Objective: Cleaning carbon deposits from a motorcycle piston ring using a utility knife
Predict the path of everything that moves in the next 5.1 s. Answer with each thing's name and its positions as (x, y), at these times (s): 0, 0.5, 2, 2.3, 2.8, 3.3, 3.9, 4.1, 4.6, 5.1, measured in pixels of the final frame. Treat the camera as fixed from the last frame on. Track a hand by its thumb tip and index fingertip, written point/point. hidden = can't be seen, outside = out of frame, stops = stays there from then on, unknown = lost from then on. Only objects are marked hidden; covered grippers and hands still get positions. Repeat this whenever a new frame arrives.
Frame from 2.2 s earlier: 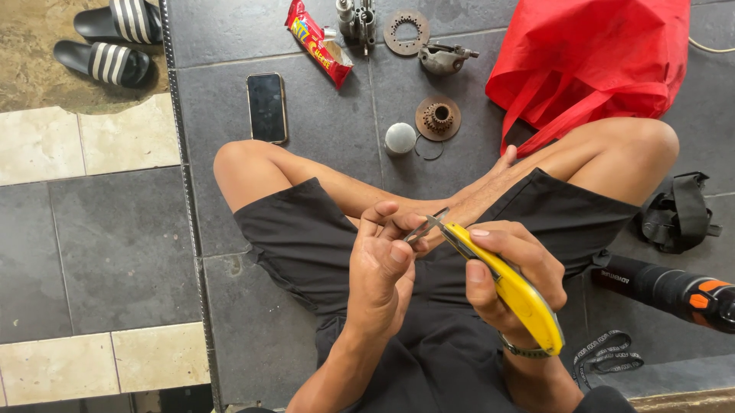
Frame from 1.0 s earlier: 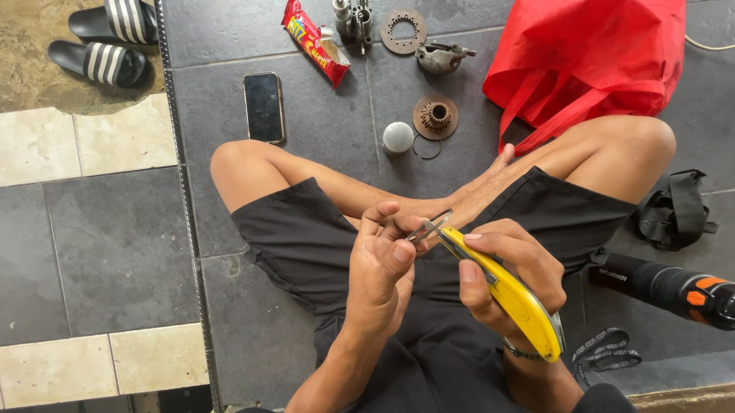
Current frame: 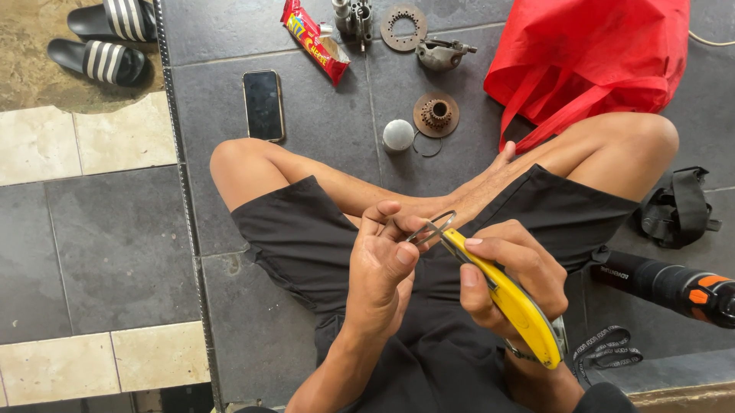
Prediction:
thin metal piston ring: (432, 227) (431, 227) (431, 227) (429, 231) (427, 238) (421, 238) stops
yellow utility knife: (510, 298) (506, 300) (497, 301) (506, 301) (506, 305) (511, 303) (498, 311) (509, 305) (499, 312) (496, 316)
left hand: (412, 255)/(395, 202) (413, 255)/(394, 202) (412, 253)/(395, 203) (403, 254)/(396, 199) (390, 256)/(405, 194) (384, 256)/(404, 194) (379, 258)/(402, 193) stops
right hand: (465, 266)/(474, 245) (465, 264)/(476, 250) (454, 271)/(460, 256) (462, 269)/(470, 252) (458, 283)/(463, 258) (465, 276)/(472, 254) (450, 286)/(457, 264) (462, 282)/(470, 257) (452, 288)/(459, 265) (448, 293)/(458, 269)

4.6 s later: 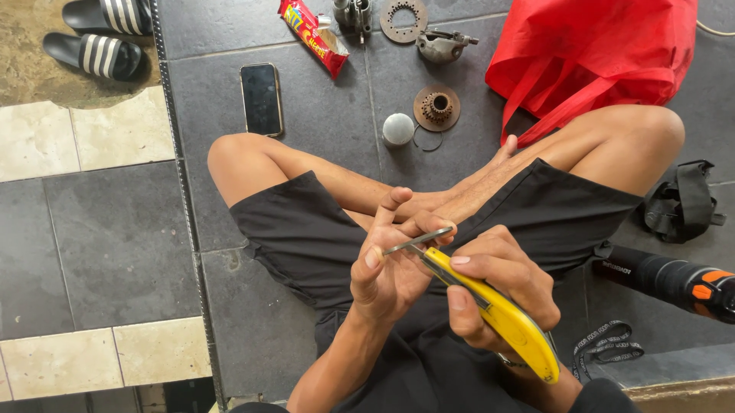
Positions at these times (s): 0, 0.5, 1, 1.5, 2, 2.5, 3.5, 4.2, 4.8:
thin metal piston ring: (418, 240) (418, 239) (415, 236) (426, 248) (431, 245) (428, 251) (431, 257) stops
yellow utility knife: (500, 312) (497, 316) (512, 303) (519, 293) (530, 292) (528, 309) (528, 318) (523, 323) (520, 322)
left hand: (376, 257)/(405, 188) (376, 257)/(405, 188) (374, 253)/(402, 189) (397, 260)/(413, 191) (399, 265)/(411, 187) (396, 272)/(404, 188) stops
right hand: (452, 287)/(459, 264) (447, 292)/(458, 268) (467, 278)/(480, 230) (473, 267)/(466, 227) (486, 267)/(478, 226) (470, 288)/(472, 258) (472, 293)/(470, 267) (466, 300)/(465, 273) (462, 299)/(461, 272)

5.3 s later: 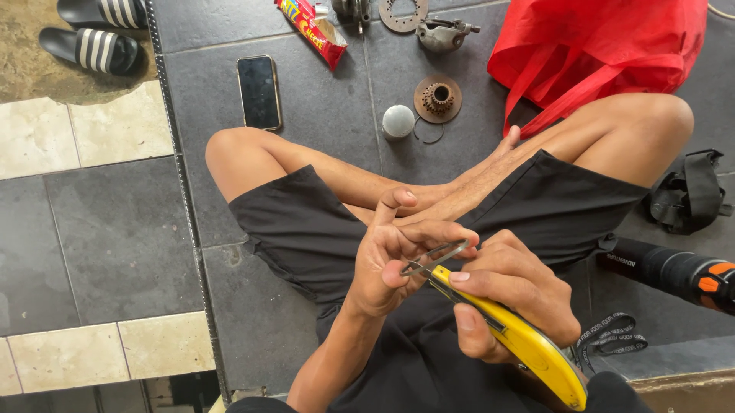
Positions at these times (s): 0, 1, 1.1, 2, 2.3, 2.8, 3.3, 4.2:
yellow utility knife: (517, 333) (514, 337) (517, 334) (508, 330) (505, 328) stops

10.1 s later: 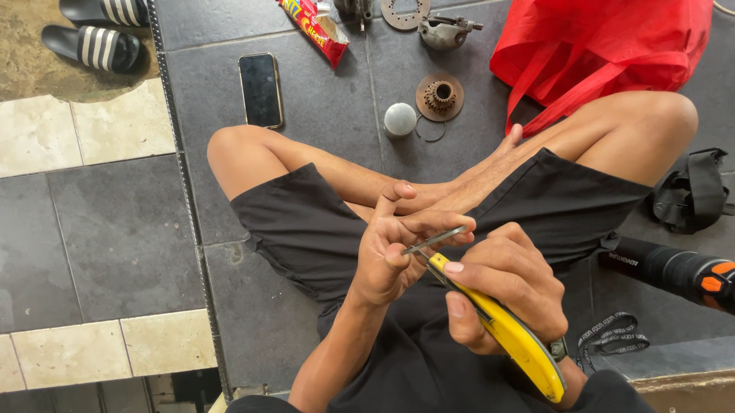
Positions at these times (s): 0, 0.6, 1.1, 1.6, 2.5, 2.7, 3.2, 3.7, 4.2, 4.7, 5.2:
yellow utility knife: (504, 322) (500, 320) (502, 314) (499, 314) (500, 311) (497, 316) (498, 309) (499, 313) (503, 309) (498, 308) (505, 310)

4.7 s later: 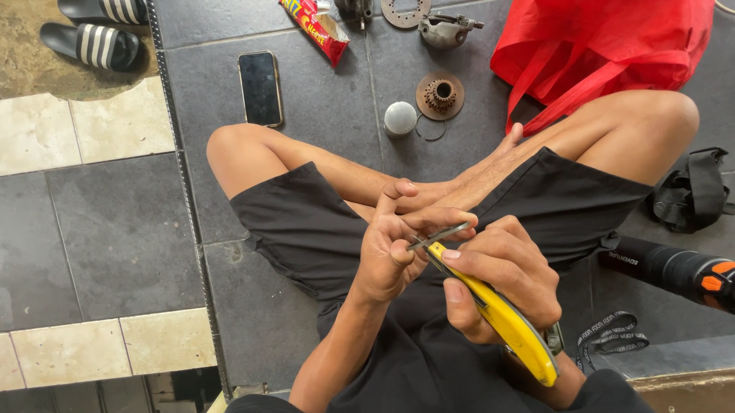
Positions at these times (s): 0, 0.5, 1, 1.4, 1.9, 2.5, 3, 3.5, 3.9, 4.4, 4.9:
thin metal piston ring: (438, 236) (437, 237) (436, 236) (435, 236) (434, 236) (433, 236) (432, 236) (427, 247) (427, 250) (421, 242) (419, 229)
yellow utility knife: (500, 309) (507, 310) (510, 310) (508, 311) (505, 311) (501, 314) (504, 315) (502, 323) (501, 324) stops
right hand: (448, 280)/(448, 261) (454, 282)/(452, 260) (457, 279)/(457, 260) (455, 280)/(455, 260) (457, 277)/(454, 259) (452, 283)/(448, 266) (455, 282)/(452, 264) (452, 289)/(448, 271) (451, 289)/(448, 273) (444, 289)/(443, 274) (446, 287)/(448, 270)

